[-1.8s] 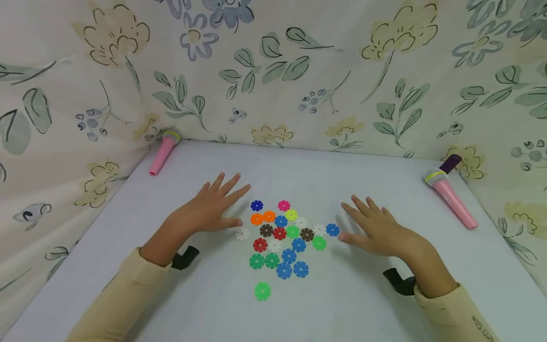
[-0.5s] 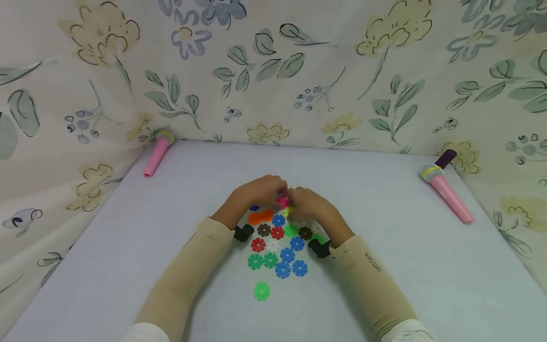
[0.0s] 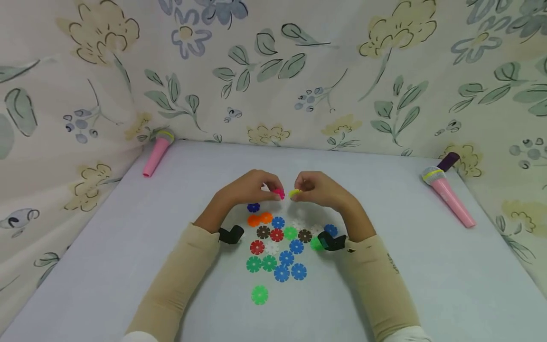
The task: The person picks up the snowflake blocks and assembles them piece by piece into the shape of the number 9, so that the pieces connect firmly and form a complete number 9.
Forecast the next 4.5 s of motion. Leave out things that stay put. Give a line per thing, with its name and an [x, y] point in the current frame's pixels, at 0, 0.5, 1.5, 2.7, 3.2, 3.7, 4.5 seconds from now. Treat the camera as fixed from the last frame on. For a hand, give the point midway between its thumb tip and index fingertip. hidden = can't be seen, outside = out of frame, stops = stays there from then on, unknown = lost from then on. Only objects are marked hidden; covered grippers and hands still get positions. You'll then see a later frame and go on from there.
pink snowflake block: [279, 193] [282, 171] [282, 176] [268, 163] [270, 166] [270, 164] [273, 167]
yellow snowflake block: [295, 193] [295, 172] [290, 181] [278, 165] [281, 169] [280, 166] [284, 170]
dark blue snowflake block: [253, 207] [253, 207] [253, 207] [253, 207] [256, 205] [291, 178] [296, 170]
left hand: [281, 197] [281, 175] [280, 177] [268, 168] [270, 172] [270, 169] [275, 172]
right hand: [293, 197] [295, 169] [288, 176] [259, 207] [253, 207] [289, 178] [294, 169]

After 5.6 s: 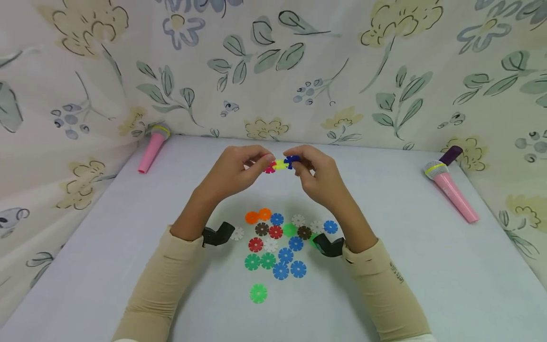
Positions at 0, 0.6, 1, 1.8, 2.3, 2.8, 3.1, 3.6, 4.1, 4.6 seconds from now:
pink snowflake block: [270, 166] [255, 186] [252, 185] [256, 182] [265, 175] [262, 175] [260, 175] [256, 175] [255, 174] [254, 172]
yellow snowflake block: [280, 164] [262, 179] [259, 177] [260, 176] [268, 171] [270, 175] [273, 177] [264, 169] stops
dark blue snowflake block: [291, 161] [272, 171] [270, 170] [269, 168] [277, 164] [280, 167] [283, 170] [276, 168] [278, 173] [273, 167]
orange snowflake block: [265, 215] [265, 215] [264, 214] [279, 182] [289, 168] [290, 170] [292, 173] stops
right hand: [288, 160] [275, 174] [261, 216] [279, 181] [287, 163] [289, 165] [290, 167] [288, 171] [295, 222] [295, 217]

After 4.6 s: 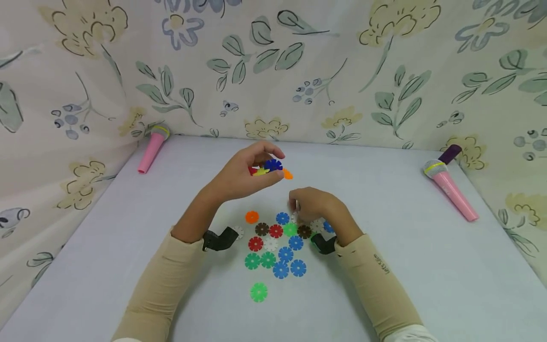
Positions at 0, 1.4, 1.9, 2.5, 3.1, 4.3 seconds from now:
pink snowflake block: [253, 171] hidden hidden hidden [245, 165] [270, 190]
yellow snowflake block: [262, 172] hidden hidden [245, 163] [250, 164] [266, 183]
dark blue snowflake block: [273, 166] [275, 174] [265, 166] [252, 156] [257, 157] [265, 175]
orange snowflake block: [287, 175] [286, 170] [279, 169] [266, 161] [267, 160] hidden
white snowflake block: [297, 217] [299, 171] [291, 171] [281, 161] [279, 160] [274, 158]
orange snowflake block: [252, 217] [252, 217] [252, 217] [252, 217] [248, 217] [324, 206]
left hand: [281, 167] [279, 165] [275, 164] [270, 164] [274, 162] [273, 159]
right hand: [295, 216] [294, 171] [284, 171] [256, 217] [250, 232] [324, 209]

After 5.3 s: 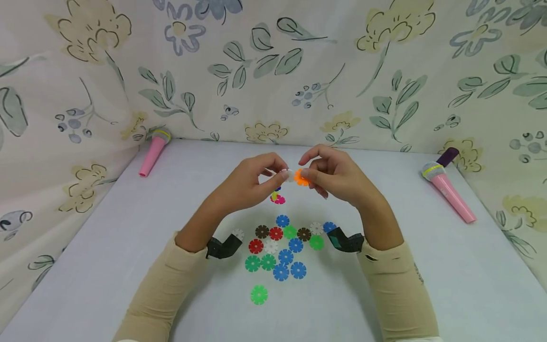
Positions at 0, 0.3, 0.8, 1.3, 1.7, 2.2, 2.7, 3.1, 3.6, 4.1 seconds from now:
pink snowflake block: [279, 199] [280, 195] [283, 191] [266, 196] [263, 209] [266, 208] stops
yellow snowflake block: [274, 197] [277, 193] [271, 195] [266, 196] [262, 197] [264, 199] [265, 201] [268, 202] stops
dark blue snowflake block: [277, 190] [274, 186] [268, 180] [263, 173] [263, 186] [268, 192] [269, 194] hidden hidden hidden
white snowflake block: [288, 175] [290, 174] [288, 172] [284, 169] [276, 169] [278, 172] [280, 172] [282, 176] stops
orange snowflake block: [302, 178] [303, 177] [298, 176] [295, 175] [287, 168] [292, 172] [292, 175] [295, 178] [296, 180] [296, 185]
white snowflake block: [315, 228] [315, 228] [315, 228] [315, 228] [315, 228] [315, 228] [315, 226] [312, 217] [311, 183] [307, 185]
left hand: [287, 177] [289, 178] [287, 172] [287, 169] [282, 159] [292, 175] [291, 178] [292, 183] [295, 183] [297, 185]
right hand: [303, 170] [302, 168] [299, 164] [294, 166] [301, 168] [305, 221] [316, 229] [315, 219] [308, 185] [304, 187]

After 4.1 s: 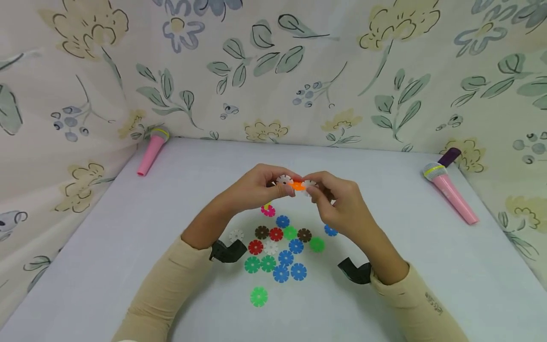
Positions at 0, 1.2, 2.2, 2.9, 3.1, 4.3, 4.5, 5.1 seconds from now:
pink snowflake block: [268, 211] [273, 200] [299, 206] [290, 203] [282, 210] [276, 228] [269, 220] [269, 224]
yellow snowflake block: [267, 207] [268, 200] [291, 201] [284, 198] [277, 208] [269, 219] [261, 212] [262, 216]
dark blue snowflake block: hidden hidden [287, 196] hidden hidden [267, 213] [258, 205] [255, 208]
orange snowflake block: [297, 186] [280, 174] hidden hidden hidden [274, 187] [264, 178] [264, 182]
white snowflake block: [309, 187] [294, 176] [303, 182] [298, 182] [298, 179] [285, 179] [275, 172] [277, 174]
brown snowflake block: [304, 235] [304, 234] [313, 188] [305, 188] [303, 186] [297, 186] [287, 177] [290, 178]
white snowflake block: [271, 247] [271, 247] [271, 247] [271, 247] [271, 247] [280, 248] [289, 226] [305, 185]
right hand: [305, 188] [301, 237] [314, 185] [306, 186] [304, 183] [282, 250] [287, 231] [302, 188]

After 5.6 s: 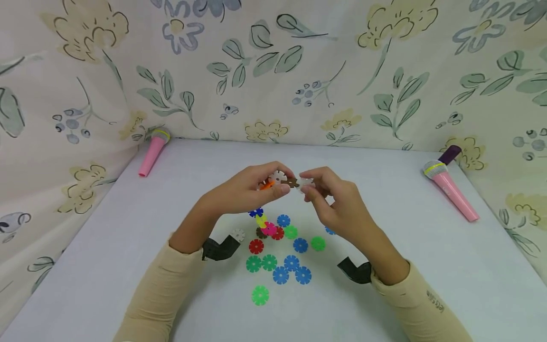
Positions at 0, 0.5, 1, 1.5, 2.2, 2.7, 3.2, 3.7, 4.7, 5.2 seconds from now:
pink snowflake block: [269, 229] [272, 229] [256, 223] [250, 225] [265, 217] [296, 222] [302, 224] [303, 220] [282, 233] [270, 244]
yellow snowflake block: [262, 220] [264, 221] [246, 216] [241, 218] [254, 211] [285, 219] [291, 222] [292, 219] [269, 230] [259, 236]
dark blue snowflake block: [256, 212] [259, 214] [237, 208] [235, 212] [247, 205] [275, 213] [281, 219] [282, 217] [259, 223] [249, 227]
orange snowflake block: hidden hidden hidden hidden [242, 201] [267, 208] [273, 211] [275, 212] [251, 213] [243, 216]
white snowflake block: hidden hidden hidden hidden hidden [263, 201] [269, 204] [271, 205] [246, 201] [240, 202]
orange snowflake block: [267, 185] [268, 184] [243, 179] [242, 185] [252, 191] [260, 195] [266, 199] [269, 201] [244, 191] hidden
white snowflake block: [279, 177] [278, 176] [251, 173] [250, 177] hidden hidden hidden hidden hidden hidden
brown snowflake block: [291, 182] [289, 181] [261, 172] [260, 178] hidden hidden hidden hidden hidden hidden
white snowflake block: [305, 183] [303, 181] [272, 176] [274, 181] [274, 176] [284, 177] [293, 179] [294, 179] [264, 161] [258, 167]
brown snowflake block: [261, 233] [261, 233] [261, 233] [261, 232] [281, 213] [297, 186] [303, 186] [303, 183] [276, 165] [274, 175]
left hand: [291, 186] [295, 187] [275, 182] [268, 186] [273, 177] [279, 179] [290, 181] [293, 181] [265, 161] [273, 172]
right hand: [302, 186] [298, 186] [273, 221] [258, 241] [279, 219] [296, 183] [303, 184] [303, 183] [283, 184] [236, 235]

